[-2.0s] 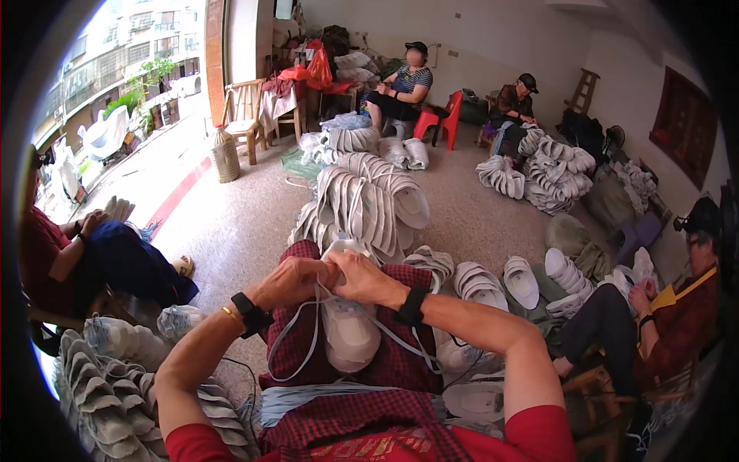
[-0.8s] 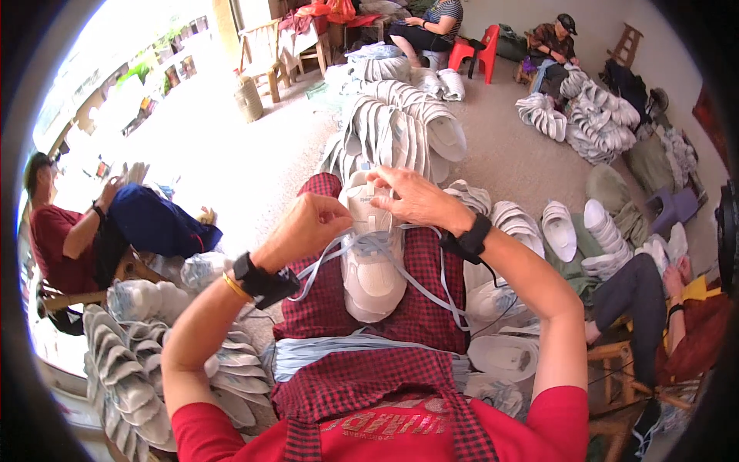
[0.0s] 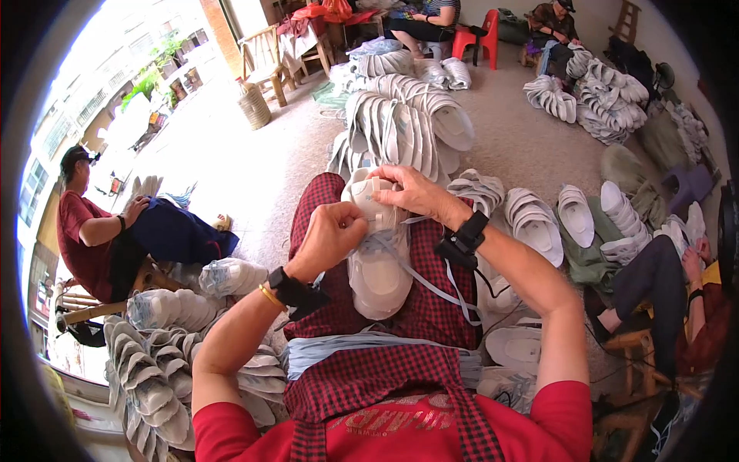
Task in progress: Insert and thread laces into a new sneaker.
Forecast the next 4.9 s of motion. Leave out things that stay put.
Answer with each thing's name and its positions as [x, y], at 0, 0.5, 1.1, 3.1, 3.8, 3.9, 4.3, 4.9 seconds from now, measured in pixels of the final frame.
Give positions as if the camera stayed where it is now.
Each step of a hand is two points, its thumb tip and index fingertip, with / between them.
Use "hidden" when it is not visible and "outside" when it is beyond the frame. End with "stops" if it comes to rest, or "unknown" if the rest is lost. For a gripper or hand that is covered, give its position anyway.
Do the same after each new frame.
light blue shoelace: [376, 243] [378, 240] [383, 240] [397, 248] [402, 244] [403, 245] [388, 241] [368, 241]
left hand: [363, 220]/[361, 224] [371, 222]/[369, 220] [368, 222]/[369, 219] [382, 224]/[385, 223] [395, 221]/[389, 222] [397, 222]/[393, 221] [368, 211]/[362, 213] [338, 188]/[343, 191]
right hand: [372, 197]/[365, 182] [377, 196]/[371, 181] [393, 219]/[382, 199] [407, 221]/[414, 219] [405, 226]/[404, 203] [407, 229]/[407, 206] [405, 230]/[405, 210] [360, 190]/[360, 196]

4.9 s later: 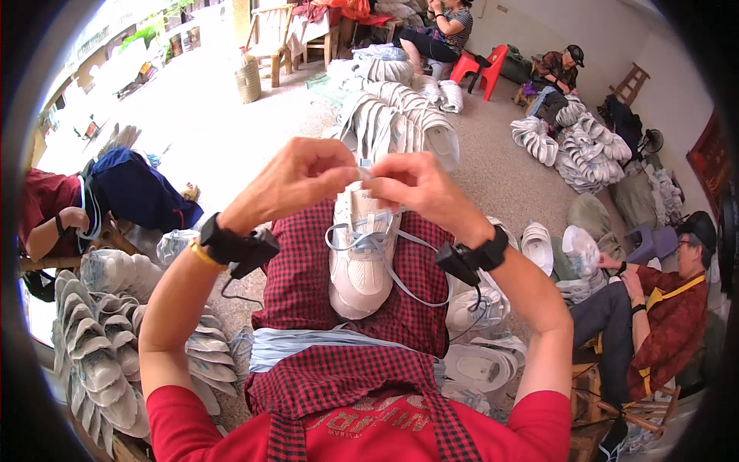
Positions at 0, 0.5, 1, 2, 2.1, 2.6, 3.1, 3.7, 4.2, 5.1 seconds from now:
white sneaker: [363, 252] [360, 248] [361, 226] [358, 254] [358, 254] [357, 255] [360, 243] stops
left hand: [347, 178]/[347, 183] [376, 211]/[375, 209] [375, 273]/[383, 270] [352, 221]/[352, 213] [351, 219]/[352, 213] [353, 217]/[351, 215] [173, 179]/[167, 184] [254, 189]/[249, 183] [337, 238]/[330, 224] [326, 218]/[325, 208]
right hand: [370, 186]/[365, 191] [402, 223]/[399, 222] [385, 215]/[387, 214] [385, 217]/[379, 208] [378, 218]/[372, 206] [379, 212]/[382, 205] [495, 170]/[495, 169] [406, 222]/[405, 215] [384, 232]/[384, 224] [393, 228]/[390, 221]

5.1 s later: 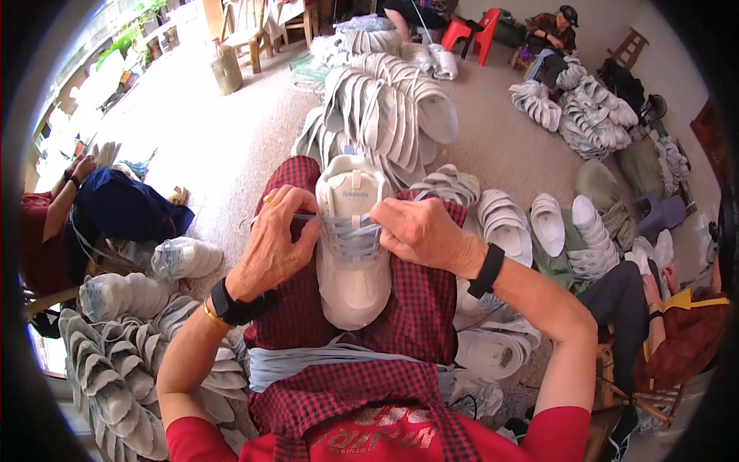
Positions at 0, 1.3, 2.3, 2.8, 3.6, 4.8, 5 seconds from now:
light blue shoelace: [350, 234] [354, 235] [360, 266] [360, 245] [353, 234] [354, 238] [355, 240]
left hand: [311, 224]/[308, 212] [323, 217]/[311, 217] [56, 209]/[61, 201] [60, 219]/[56, 203] [317, 218]/[319, 214] [320, 218]/[320, 218] [326, 221]/[327, 212]
right hand: [388, 228]/[384, 221] [392, 216]/[393, 205] [647, 170]/[644, 161] [534, 199]/[532, 194] [389, 222]/[396, 216] [382, 215]/[378, 207] [380, 220]/[375, 208]

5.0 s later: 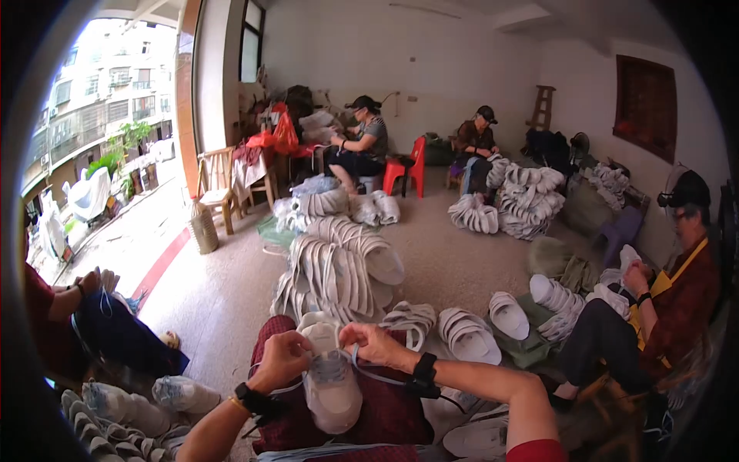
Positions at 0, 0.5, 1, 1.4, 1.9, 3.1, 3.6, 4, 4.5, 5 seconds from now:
white sneaker: [330, 373] [323, 385] [313, 389] [312, 387] [313, 376] [328, 384] [327, 369] stops
light blue shoelace: [329, 366] [317, 364] [307, 367] [307, 368] [311, 357] [316, 362] [326, 362] stops
left hand: [305, 355]/[305, 349] [283, 353]/[296, 347] [279, 359]/[284, 353] [286, 355]/[279, 352] [277, 353]/[282, 348] [312, 313]/[316, 318] [189, 312]/[195, 306] [292, 372]/[291, 356] [302, 367]/[292, 360] [306, 372]/[299, 365]
right hand: [345, 349]/[339, 341] [316, 343]/[315, 339] [318, 350]/[306, 341] [307, 355]/[304, 342] [307, 322]/[307, 318] [322, 353]/[318, 351] [443, 275]/[435, 286] [372, 344]/[365, 335] [361, 333]/[356, 327] [350, 329]/[359, 334]

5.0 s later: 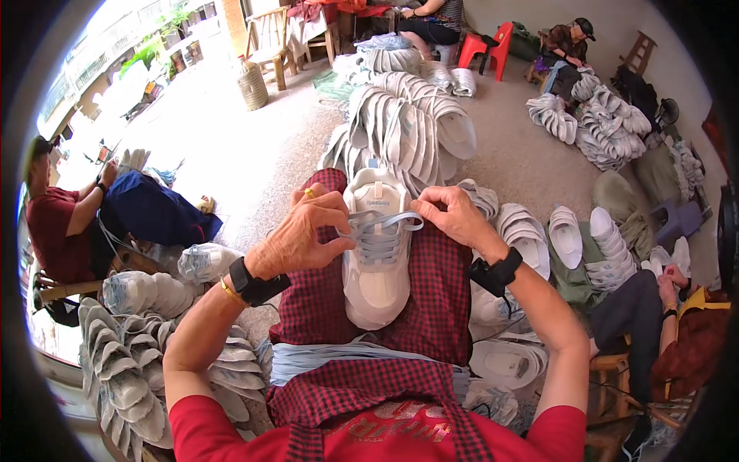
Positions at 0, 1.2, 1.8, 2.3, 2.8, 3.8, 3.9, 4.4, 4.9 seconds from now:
left hand: [348, 251]/[341, 241] [353, 207]/[346, 208] [309, 202]/[308, 191] [341, 229]/[345, 209] [338, 227]/[339, 207] [338, 238]/[338, 220] stops
right hand: [413, 204]/[420, 212] [425, 196]/[438, 215] [442, 213]/[449, 190] [441, 190]/[446, 201] [451, 310]/[445, 303] [451, 318]/[442, 311] [448, 314]/[440, 307] [448, 314]/[440, 308] [450, 320]/[444, 315]

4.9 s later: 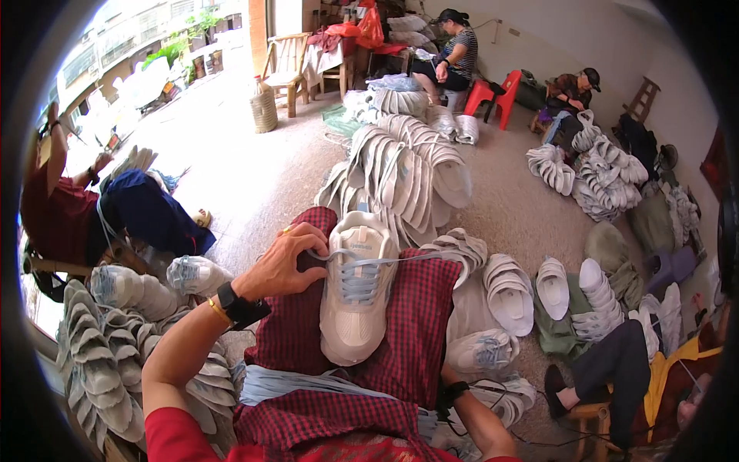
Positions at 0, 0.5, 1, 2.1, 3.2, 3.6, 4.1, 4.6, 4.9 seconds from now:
left hand: [321, 275]/[322, 257] [314, 274]/[316, 255] [332, 246]/[330, 243] [221, 205]/[225, 201] [297, 210]/[307, 205] [318, 250]/[325, 253] [323, 253]/[327, 253] [332, 254]/[333, 249] [331, 257]/[344, 244]
right hand: [428, 364]/[423, 358] [423, 347]/[420, 341] [456, 326]/[448, 327] [536, 207]/[533, 200] [396, 255]/[398, 252] [395, 261]/[397, 256] [392, 261]/[390, 253] [396, 261]/[395, 249] [396, 258]/[391, 244]

